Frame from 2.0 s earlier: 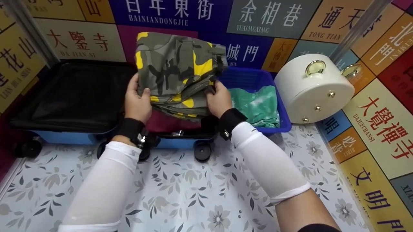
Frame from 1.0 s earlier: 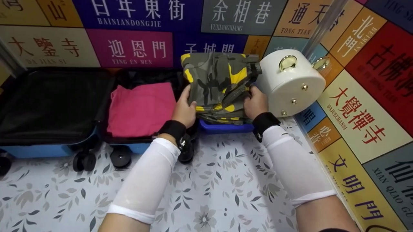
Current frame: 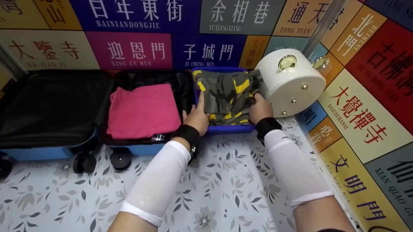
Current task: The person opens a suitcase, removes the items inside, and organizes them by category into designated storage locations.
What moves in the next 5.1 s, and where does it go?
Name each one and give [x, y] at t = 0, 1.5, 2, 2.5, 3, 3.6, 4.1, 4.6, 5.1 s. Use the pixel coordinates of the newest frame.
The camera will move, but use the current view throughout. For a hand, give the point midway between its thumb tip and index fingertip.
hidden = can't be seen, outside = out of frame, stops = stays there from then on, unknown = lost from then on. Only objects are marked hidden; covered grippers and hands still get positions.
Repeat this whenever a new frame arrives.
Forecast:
folded pink garment: [143, 111] [143, 111] [143, 111] [143, 111] [143, 111] [143, 111] [132, 114] stops
left hand: [210, 100] [220, 121] [220, 121] [215, 117] [167, 102] [133, 112] [135, 121] [136, 123] [136, 126]
right hand: [257, 97] [247, 106] [247, 106] [249, 105] [233, 99] [184, 108] [179, 112] [177, 118] [177, 116]

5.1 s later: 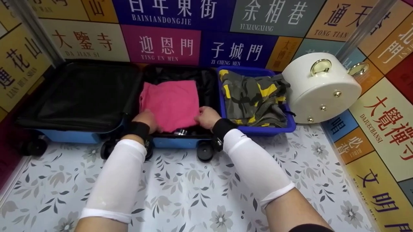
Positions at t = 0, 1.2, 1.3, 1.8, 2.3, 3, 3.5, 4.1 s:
folded pink garment: [170, 105] [170, 104] [170, 104] [174, 105] [173, 106] [175, 106] [175, 99] [177, 89]
left hand: [160, 119] [165, 114] [166, 114] [169, 115] [162, 111] [164, 108] [165, 98] [168, 86]
right hand: [201, 113] [195, 112] [196, 113] [197, 111] [199, 114] [198, 113] [200, 106] [204, 101]

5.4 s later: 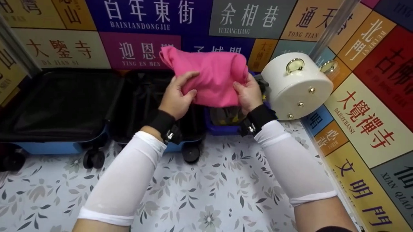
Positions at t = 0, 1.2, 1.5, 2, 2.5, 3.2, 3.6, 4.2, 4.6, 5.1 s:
folded pink garment: [210, 76] [232, 97] stops
left hand: [202, 79] [227, 111] [228, 112] [229, 113] [226, 112] [151, 107] [147, 110] unknown
right hand: [239, 74] [253, 97] [249, 102] [248, 105] [248, 106] [251, 105] [253, 103] [278, 93] [313, 84] [312, 87]

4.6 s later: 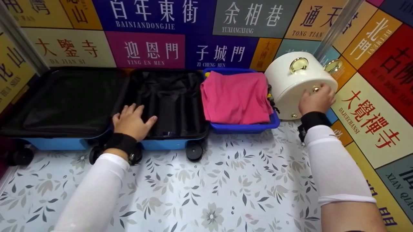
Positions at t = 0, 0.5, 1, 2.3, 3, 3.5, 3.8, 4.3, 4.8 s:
small round dark blue jar: hidden hidden hidden hidden hidden [172, 115] [190, 113] [205, 119] [219, 110]
arched cream top drawer with gold knob: [314, 88] [312, 87] [315, 94] [318, 99] [324, 100] stops
left hand: [154, 109] [155, 109] [164, 112] [175, 131] [173, 131] [179, 112] [195, 109] [211, 116] [206, 110]
right hand: [317, 83] [316, 86] [325, 96] [333, 101] [322, 90] [278, 87] [236, 99] [209, 116] [223, 108]

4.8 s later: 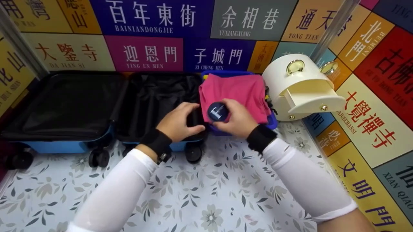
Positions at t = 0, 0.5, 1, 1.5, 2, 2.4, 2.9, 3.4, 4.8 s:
small round dark blue jar: [217, 112] [297, 81] [313, 86] [307, 92] [302, 95] [301, 95] [302, 97] [302, 97] hidden
arched cream top drawer with gold knob: [316, 100] [316, 100] [316, 100] [316, 100] [316, 100] [316, 100] [316, 100] [314, 99] [311, 90]
left hand: [204, 112] [166, 109] [158, 110] [158, 110] unknown
right hand: [222, 110] [297, 80] [316, 85] [312, 94] [311, 95] [310, 96] [318, 81] [339, 96] [305, 93]

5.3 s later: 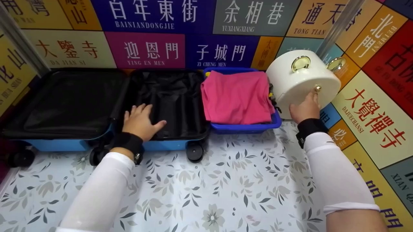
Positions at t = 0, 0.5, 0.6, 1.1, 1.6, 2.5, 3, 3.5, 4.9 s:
rectangular cream middle drawer with gold knob: [295, 102] [295, 102] [305, 101] [305, 102] [306, 102] [309, 105] [313, 109] [314, 109] [307, 110]
right hand: [306, 94] [307, 100] [307, 99] [308, 99] [310, 98] [314, 104] [318, 111] [320, 112] [320, 93]

